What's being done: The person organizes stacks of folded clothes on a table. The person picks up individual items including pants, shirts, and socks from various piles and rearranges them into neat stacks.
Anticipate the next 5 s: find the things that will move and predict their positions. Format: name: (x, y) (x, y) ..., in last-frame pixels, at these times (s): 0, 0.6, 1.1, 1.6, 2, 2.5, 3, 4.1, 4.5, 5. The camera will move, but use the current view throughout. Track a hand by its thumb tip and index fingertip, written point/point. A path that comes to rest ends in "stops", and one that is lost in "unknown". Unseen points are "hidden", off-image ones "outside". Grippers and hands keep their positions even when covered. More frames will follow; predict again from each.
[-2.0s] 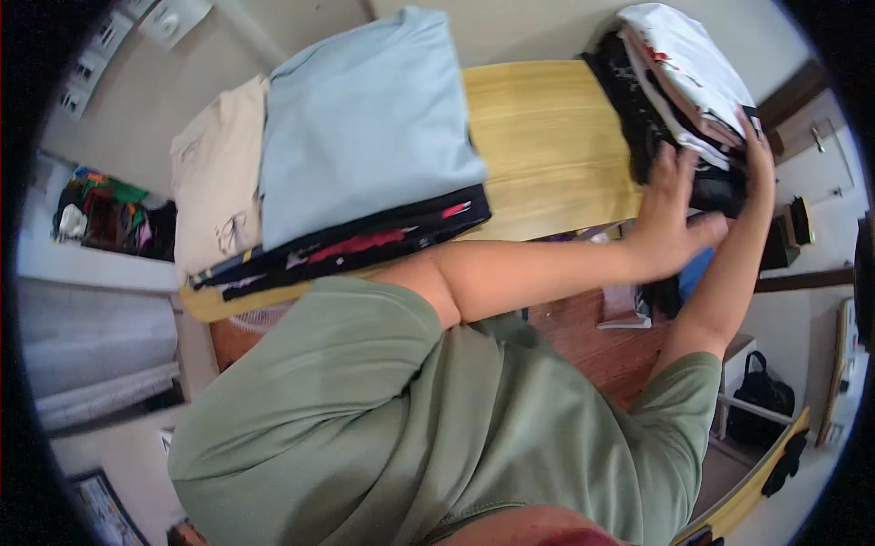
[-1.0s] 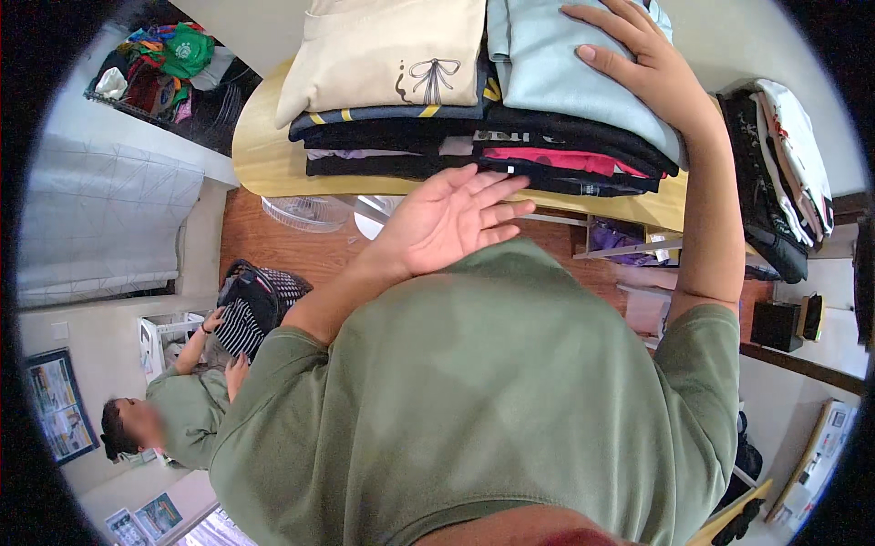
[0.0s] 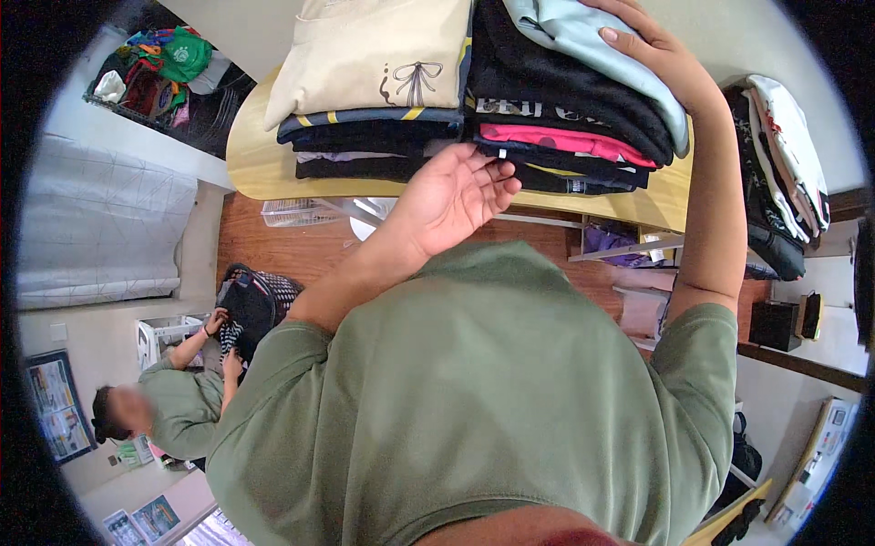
light blue folded shirt: (595, 44) (600, 24) (712, 41) (720, 100) (724, 94) (724, 94) (724, 94) hidden hidden hidden
folded shirt bundle with beige top: (376, 57) (376, 57) (376, 57) (376, 57) (376, 57) (386, 62) outside (770, 75) (722, 14) (722, 14)
black cargo pants: (410, 169) (410, 169) (410, 169) (410, 169) (410, 169) (410, 169) (410, 169) (410, 169) (451, 88) (432, 99)
black VANS shirt: (362, 146) (362, 146) (362, 146) (362, 146) (362, 146) (351, 139) (349, 82) (747, 112) (693, 67) (693, 67)
lavender tie-dye shirt: (355, 156) (355, 156) (355, 156) (355, 156) (355, 156) (353, 155) (370, 106) (734, 140) (692, 90) (692, 90)
folded black shirts, one with white lettering: (561, 93) (580, 80) (677, 70) (687, 127) stops
folded black shirt and pink dotted shirt: (567, 138) (589, 124) (683, 116) (712, 179) stops
folded bundle with navy and white jersey: (567, 165) (590, 150) (683, 147) (706, 201) stops
left hand: (468, 142)/(502, 147) (503, 62)/(542, 56) (626, 73)/(656, 73) (687, 199)/(689, 225) (189, 44)/(240, 16) (284, 42)/(330, 51) (310, 3)/(345, 7) (667, 50)/(658, 16) (420, 164)/(458, 102) (359, 56)/(369, 20)
right hand: (600, 35)/(588, 2) (613, 18)/outside (724, 46)/(717, 20) (729, 126)/(730, 89) (592, 59)/(536, 80) (507, 42)/(463, 77) outside/(424, 3) unknown

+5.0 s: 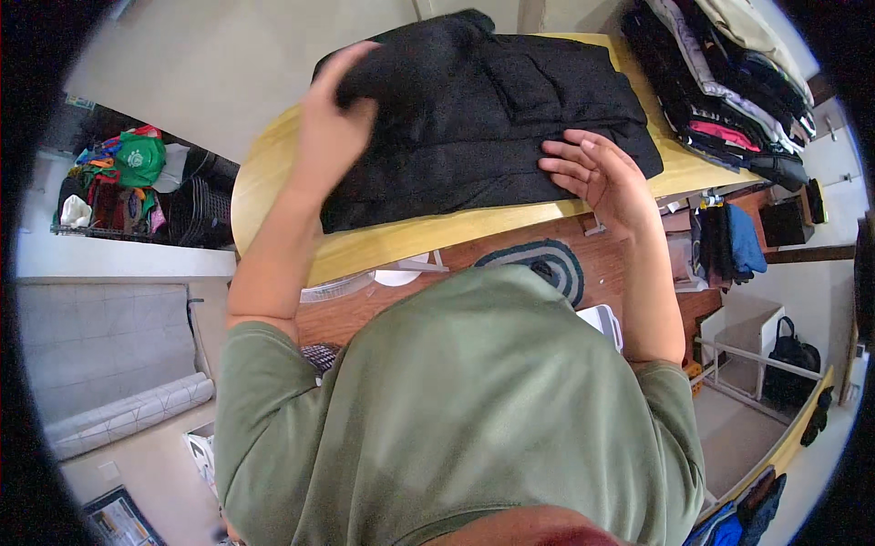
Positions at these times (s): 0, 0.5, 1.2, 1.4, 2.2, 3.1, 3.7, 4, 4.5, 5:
folded shirt bundle with beige top: (759, 34) (759, 34) (759, 34) (759, 34) (759, 34) (759, 34) (759, 34) (759, 34) (759, 34) (744, 11)
black cargo pants: (479, 130) (383, 154) (431, 138) (429, 134) (444, 147) (438, 151) (453, 139) (464, 131) (607, 116) (607, 116)
left hand: (367, 99)/(368, 57) (212, 213)/(208, 201) (334, 229)/(342, 164) (389, 201)/(372, 108) (397, 187)/(383, 111) (390, 187)/(381, 99) (348, 126)/(344, 76) (346, 134)/(338, 81) (472, 40)/outside outside/(729, 26)
right hand: (584, 139)/(566, 131) (559, 132)/(556, 81) (373, 153)/(323, 144) (355, 124)/(308, 153) (370, 84)/(368, 59) (394, 68)/(402, 48) (374, 208)/(363, 143) (379, 220)/(371, 152) (765, 66)/(760, 19) (766, 60)/(763, 30)

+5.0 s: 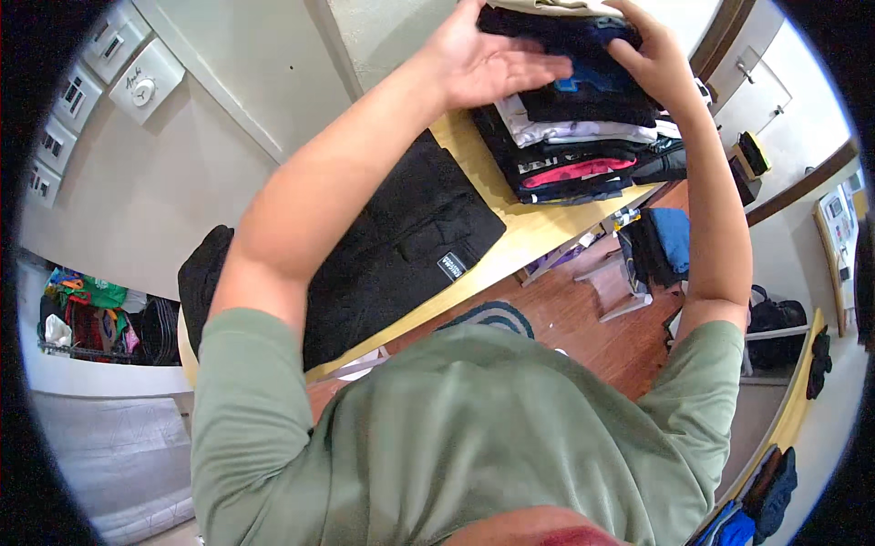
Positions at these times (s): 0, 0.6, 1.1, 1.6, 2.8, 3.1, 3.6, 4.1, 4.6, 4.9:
folded shirt bundle with beige top: (554, 8) (467, 91) (395, 180) (373, 111) (398, 213) (411, 207) stops
black VANS shirt: (588, 98) (588, 98) (588, 98) (588, 98) (588, 98) (588, 98) (558, 50) (504, 17) (302, 290) (302, 283)
left hand: outside/(550, 39) outside (349, 177)/(364, 177) (290, 86)/(320, 91) (434, 162)/(427, 132) (453, 91)/(450, 82) (529, 19)/(557, 40) unknown
right hand: (608, 52)/(599, 14) (548, 145)/(542, 116) (438, 86)/(408, 120) (421, 30)/(403, 54) (433, 267)/(420, 216) (589, 121)/(569, 67) (573, 84)/(565, 49) (570, 12)/(509, 18) (293, 199)/(300, 203) (303, 224)/(307, 180)

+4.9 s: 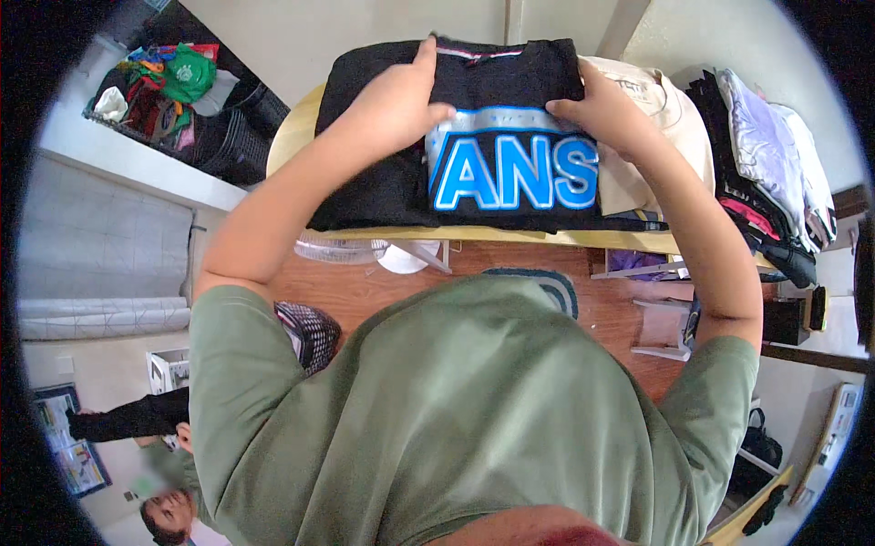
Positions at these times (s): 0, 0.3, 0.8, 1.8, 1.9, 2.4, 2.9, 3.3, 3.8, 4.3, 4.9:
light blue folded shirt: hidden hidden hidden hidden hidden (754, 179) (542, 137) (517, 166) (371, 202) stops
black VANS shirt: (509, 139) (510, 128) (530, 162) stops
lavender tie-dye shirt: (763, 153) (763, 153) (774, 146) (784, 128) (785, 158) (744, 90) (382, 118) (375, 144) (355, 143) (346, 56) (377, 137)
left hand: (447, 101)/(431, 61) (570, 161)/(583, 94) (549, 135)/(561, 85) (746, 68)/(760, 132) (759, 93)/(767, 129) outside/(722, 8) (341, 57)/(360, 68) (347, 106)/(358, 107) (309, 138)/(323, 133) (287, 16)/(324, 19) (324, 146)/(327, 131)
right hand: (548, 91)/(562, 61) (597, 85)/(605, 63) (733, 144)/(733, 97) (769, 153)/(777, 138) (746, 165)/(762, 143) (804, 143)/(776, 96) (488, 6)/(487, 22) (441, 75)/(487, 37) (457, 194)/(412, 161) (535, 63)/(503, 29) (455, 37)/(463, 24)

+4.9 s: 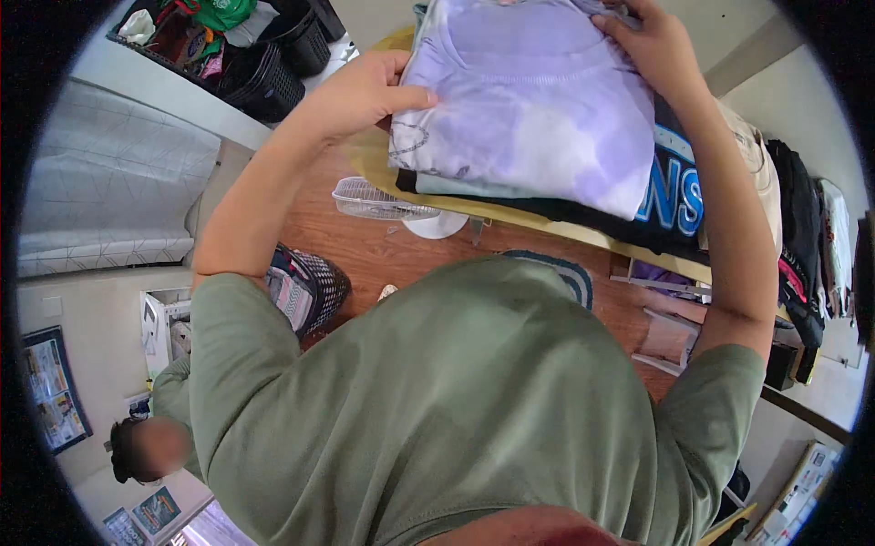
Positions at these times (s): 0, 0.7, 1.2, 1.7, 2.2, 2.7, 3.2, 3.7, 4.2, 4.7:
lavender tie-dye shirt: (526, 106) (544, 101) (530, 96) (522, 100) (547, 91) (556, 93) stops
folded black shirts, one with white lettering: (796, 205) (796, 205) (796, 205) (796, 205) (796, 205) (796, 205) (802, 206) (807, 216) (680, 146) (654, 141)
left hand: (435, 94)/(432, 77) (494, 147)/(498, 105) (417, 145)/(433, 124) (458, 182)/(473, 101) (544, 153)/(576, 57) (657, 98)/(663, 42) (803, 177)/(777, 203) (832, 163)/(826, 172) (675, 63)/(661, 72) (619, 73)/(600, 33)
right hand: (605, 27)/(610, 16) (560, 22)/(566, 26) (563, 16)/(569, 23) (553, 19)/(552, 19) outside (806, 251)/(819, 211) (800, 240)/(804, 223) (855, 260)/(843, 237) (754, 128)/(732, 105) (706, 98)/(710, 83)

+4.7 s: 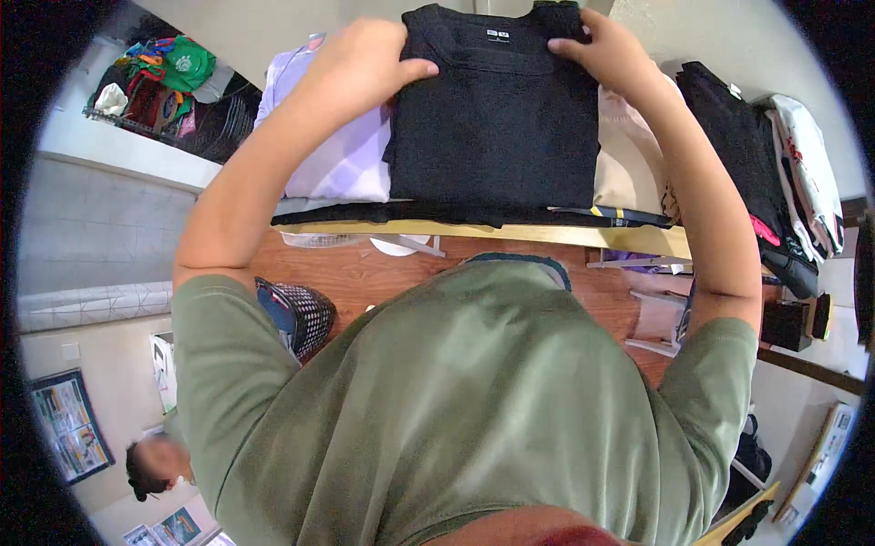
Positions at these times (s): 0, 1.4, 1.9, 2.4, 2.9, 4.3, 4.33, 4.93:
folded black shirts, one with white lettering: (495, 112) (486, 105) (489, 116) (469, 139) stops
folded black shirt and pink dotted shirt: (731, 143) (731, 143) (731, 143) (730, 150) (751, 145) (615, 131) (615, 132) (629, 134)
left hand: (423, 64)/(407, 35) (414, 191)/(416, 175) (485, 152)/(518, 78) (563, 28)/(553, 17) (731, 92)/(720, 134) (549, 33)/(545, 25) (548, 33)/(542, 23) (612, 33)/outside
right hand: (554, 43)/(566, 27) (550, 204)/(553, 190) (532, 230)/(541, 216) (728, 212)/(727, 174) (765, 179)/(760, 166) (595, 226)/(592, 197) (593, 232)/(592, 199) (653, 227)/(661, 196)

